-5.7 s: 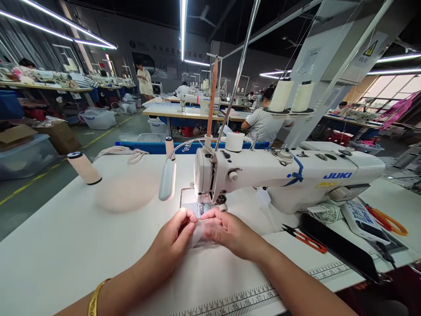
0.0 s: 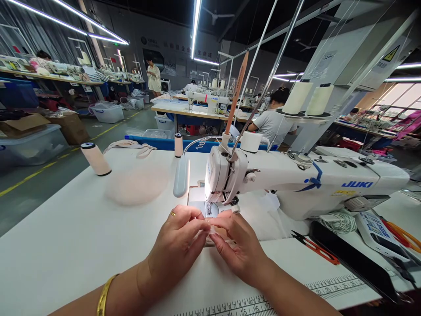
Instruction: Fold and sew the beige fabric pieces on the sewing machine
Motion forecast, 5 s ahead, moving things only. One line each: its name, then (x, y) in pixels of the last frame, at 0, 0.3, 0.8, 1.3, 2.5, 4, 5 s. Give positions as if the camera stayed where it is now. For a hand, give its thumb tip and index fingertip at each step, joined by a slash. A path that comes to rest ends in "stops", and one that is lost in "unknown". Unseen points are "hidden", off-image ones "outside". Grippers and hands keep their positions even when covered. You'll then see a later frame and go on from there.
sheer beige fabric piece: (210, 233) (211, 235) (209, 233) (220, 260) (215, 236) (212, 229) (211, 228)
left hand: (201, 226)/(209, 230) (202, 226)/(209, 230) (200, 228)/(209, 233) (211, 256)/(210, 262) (207, 236)/(212, 233) (203, 225)/(204, 237) (203, 222)/(208, 231)
right hand: (217, 234)/(209, 227) (217, 232)/(214, 234) (218, 233)/(212, 238) (225, 252)/(231, 261) (221, 224)/(212, 226) (218, 238)/(218, 243) (220, 229)/(213, 231)

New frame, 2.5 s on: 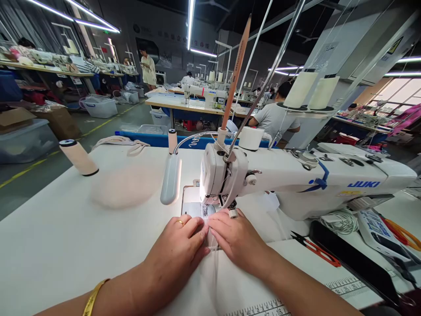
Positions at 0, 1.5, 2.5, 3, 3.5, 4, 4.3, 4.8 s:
sheer beige fabric piece: (210, 241) (207, 234) (207, 233) (206, 230) (208, 228) (203, 222) (204, 227) (205, 228)
left hand: (203, 241)/(208, 238) (198, 230)/(199, 244) (198, 227)/(204, 236) (198, 220)/(203, 226) (198, 220)/(204, 213) (197, 235)/(192, 247) (197, 235)/(196, 246) (198, 238)/(201, 250)
right hand: (218, 227)/(208, 230) (214, 244)/(214, 250) (217, 234)/(209, 236) (216, 227)/(209, 230) (220, 222)/(212, 221) (221, 232)/(207, 226) (217, 235)/(205, 237) (220, 233)/(207, 235)

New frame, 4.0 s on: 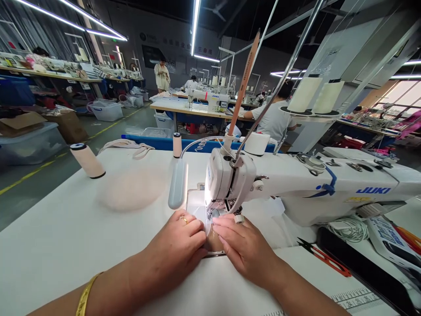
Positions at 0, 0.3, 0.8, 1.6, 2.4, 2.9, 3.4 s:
sheer beige fabric piece: (209, 226) (209, 231) (210, 232) (211, 222) (185, 253) hidden (108, 197)
left hand: (203, 239)/(198, 251) (202, 240)/(201, 250) (204, 242)/(206, 255) (203, 225)/(203, 236) (168, 258)/(167, 269) unknown
right hand: (226, 236)/(212, 231) (222, 240)/(210, 241) (225, 238)/(212, 239) (222, 225)/(211, 219) (195, 269)/(181, 240) outside (127, 171)/(138, 184)

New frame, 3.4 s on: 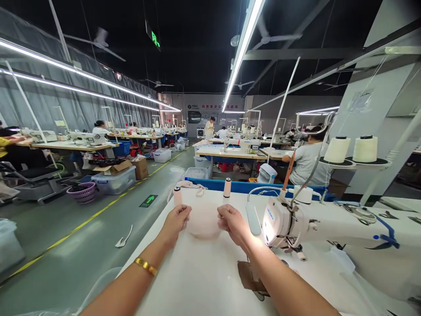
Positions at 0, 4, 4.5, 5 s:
sheer beige fabric piece: (204, 219) (214, 216) stops
sheer beige fabric piece: hidden (343, 266) (330, 269) (364, 276)
right hand: (216, 203)/(219, 213) outside (341, 285)/(337, 274) (372, 267)/(363, 273)

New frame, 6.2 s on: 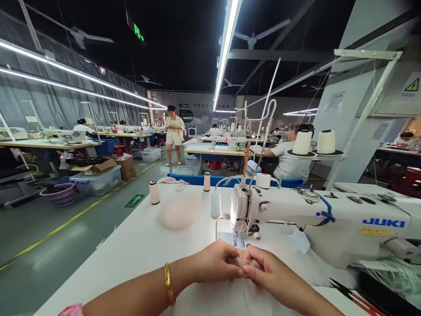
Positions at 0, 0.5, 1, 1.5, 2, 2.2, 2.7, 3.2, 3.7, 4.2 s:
sheer beige fabric piece: (243, 279) (238, 269) (246, 274) (248, 273) (246, 273) stops
left hand: (245, 276)/(241, 273) (240, 268)/(233, 269) (243, 253)/(229, 263) (243, 251)/(236, 262) (243, 251)/(235, 256) (243, 252)/(235, 254) (242, 253)/(234, 255) (242, 252)/(234, 255) (243, 252)/(236, 254) (243, 252)/(236, 252)
right hand: (241, 265)/(251, 270) (239, 257)/(244, 265) (239, 254)/(241, 254) (242, 252)/(244, 257) stops

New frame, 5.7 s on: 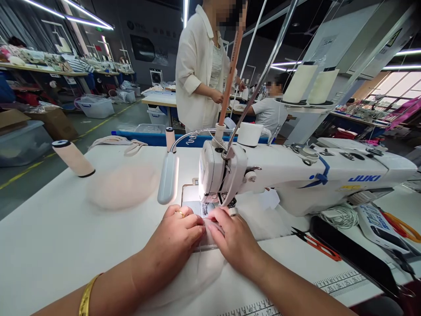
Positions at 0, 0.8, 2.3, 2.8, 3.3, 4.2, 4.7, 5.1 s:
sheer beige fabric piece: (201, 255) (208, 235) (206, 219) (205, 234) (205, 236) (207, 234) (206, 230) (206, 228)
left hand: (199, 227)/(200, 240) (201, 230)/(206, 224) (201, 225)/(207, 233) (208, 236)/(201, 250) (202, 239)/(209, 247) (198, 235)/(198, 250) (198, 230)/(206, 242) (194, 230)/(202, 241)
right hand: (215, 224)/(209, 225) (220, 219)/(209, 218) (222, 216)/(216, 222) (215, 231)/(218, 242) (213, 238)/(222, 248) (222, 234)/(221, 248) (220, 233)/(213, 243) (221, 233)/(216, 243)

